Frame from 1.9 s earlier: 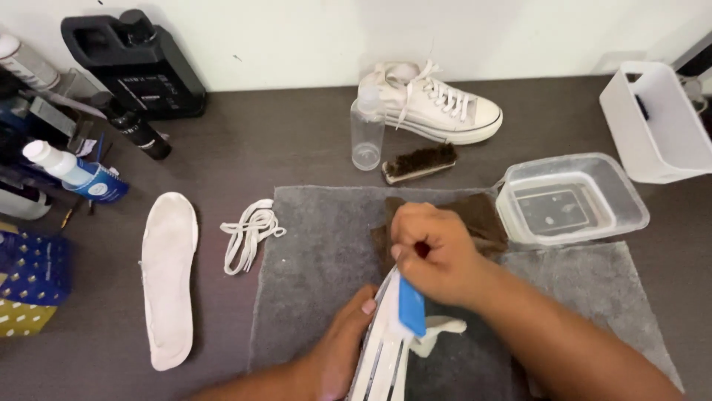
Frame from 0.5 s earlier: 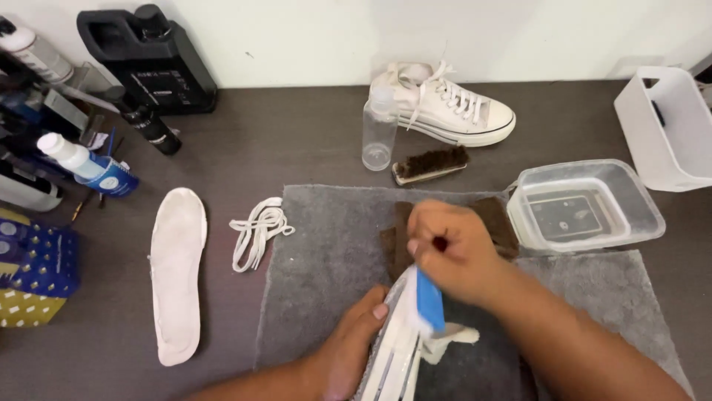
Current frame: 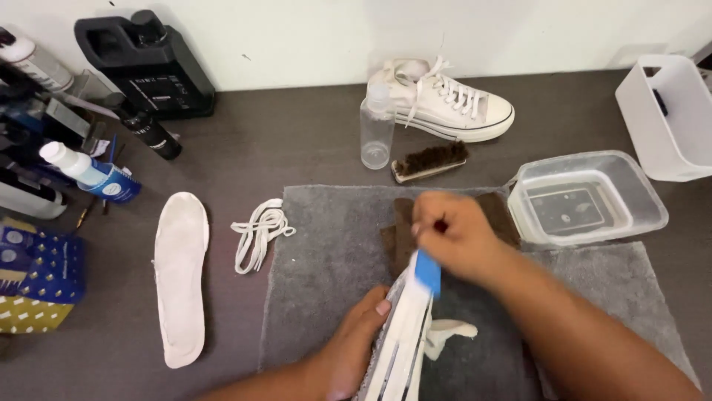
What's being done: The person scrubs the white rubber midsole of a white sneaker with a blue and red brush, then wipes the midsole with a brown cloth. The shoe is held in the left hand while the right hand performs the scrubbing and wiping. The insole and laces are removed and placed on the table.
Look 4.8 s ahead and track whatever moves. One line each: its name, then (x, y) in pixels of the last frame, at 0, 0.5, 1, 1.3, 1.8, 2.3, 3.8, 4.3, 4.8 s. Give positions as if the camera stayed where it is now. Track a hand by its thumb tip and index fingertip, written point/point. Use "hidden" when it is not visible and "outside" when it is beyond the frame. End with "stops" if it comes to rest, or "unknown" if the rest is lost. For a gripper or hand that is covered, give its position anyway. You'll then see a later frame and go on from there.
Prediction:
blue and red brush: (428, 263) (436, 251) (415, 324) (419, 303) (426, 301) (440, 253) (434, 259) (420, 298) (419, 338)
right hand: (413, 229)/(436, 240) (429, 216)/(450, 225) (402, 266)/(429, 281) (421, 241)/(428, 262) (419, 250)/(432, 261) (440, 206)/(460, 224) (425, 213)/(456, 227) (407, 246)/(425, 262) (394, 286)/(421, 292)

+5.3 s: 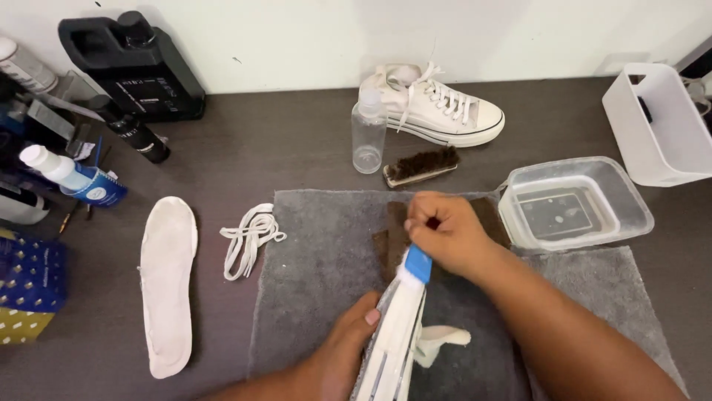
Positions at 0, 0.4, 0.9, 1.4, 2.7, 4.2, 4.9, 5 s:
white sneaker without laces: (390, 354) (388, 353) (365, 338) (375, 357) (353, 335) (367, 341) (346, 389) (342, 390)
blue and red brush: (419, 258) (420, 264) (404, 205) (341, 239) (336, 236) stops
brown cloth: (481, 218) (481, 218) (481, 218) (481, 218) (416, 234) (394, 222) (356, 296) (352, 316)
left hand: (374, 306)/(381, 333) (374, 304)/(385, 330) (351, 299)/(376, 297) (359, 327)/(393, 313) (344, 287)/(378, 281) (361, 293)/(387, 279) (364, 289)/(389, 264) (366, 292)/(384, 271)
right hand: (406, 224)/(430, 238) (412, 228)/(439, 239) (433, 209)/(420, 214) (370, 244)/(358, 236) (437, 252)/(439, 232) (431, 239)/(418, 198) (394, 329)/(361, 297) (389, 355)/(356, 320)

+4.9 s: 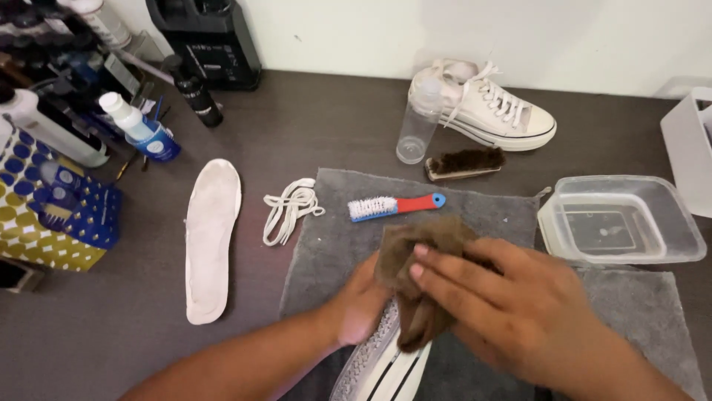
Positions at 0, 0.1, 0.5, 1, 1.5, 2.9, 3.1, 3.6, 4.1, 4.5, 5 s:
white sneaker without laces: (382, 362) (376, 363) (412, 273) (405, 320) (413, 291) (402, 321) (402, 318) (390, 343) (399, 288) (394, 315) (394, 326)
brown cloth: (423, 267) (417, 285) (408, 323) (388, 373) outside (382, 395) outside (431, 285) (407, 338) (387, 381) (548, 231)
left hand: (411, 271)/(435, 252) (411, 274)/(429, 259) (411, 278)/(411, 275) (403, 268)/(409, 277) (404, 267)/(412, 272) (395, 259)/(402, 270) (394, 259)/(401, 270) (392, 257)/(417, 251) (385, 254)/(393, 266) (387, 256)/(393, 269) (390, 257)/(402, 269)
right hand: (443, 310)/(417, 274) (436, 334)/(408, 295) (411, 371)/(396, 356) outside outside/(434, 374) (419, 399)/outside outside (459, 315)/(442, 289) outside outside (581, 254)/(579, 213)

